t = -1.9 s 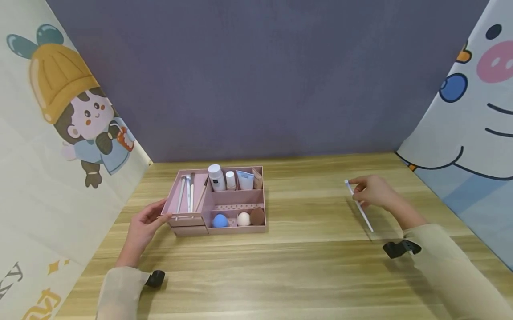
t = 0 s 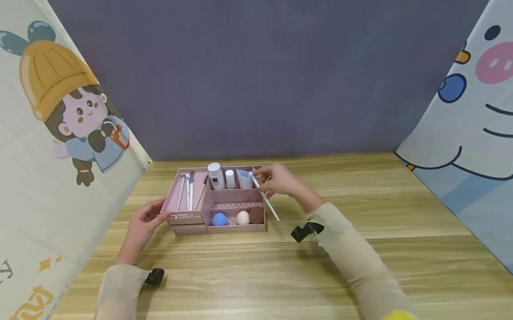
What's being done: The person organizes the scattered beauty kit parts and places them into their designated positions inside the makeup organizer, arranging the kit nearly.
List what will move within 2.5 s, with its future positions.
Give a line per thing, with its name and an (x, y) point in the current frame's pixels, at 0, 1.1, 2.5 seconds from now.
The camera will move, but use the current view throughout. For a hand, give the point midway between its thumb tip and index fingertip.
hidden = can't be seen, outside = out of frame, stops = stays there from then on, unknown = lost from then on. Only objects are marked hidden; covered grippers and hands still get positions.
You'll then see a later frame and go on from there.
slim white makeup brush: (265, 196) (223, 193) (195, 189)
right hand: (258, 183) (217, 176) (196, 167)

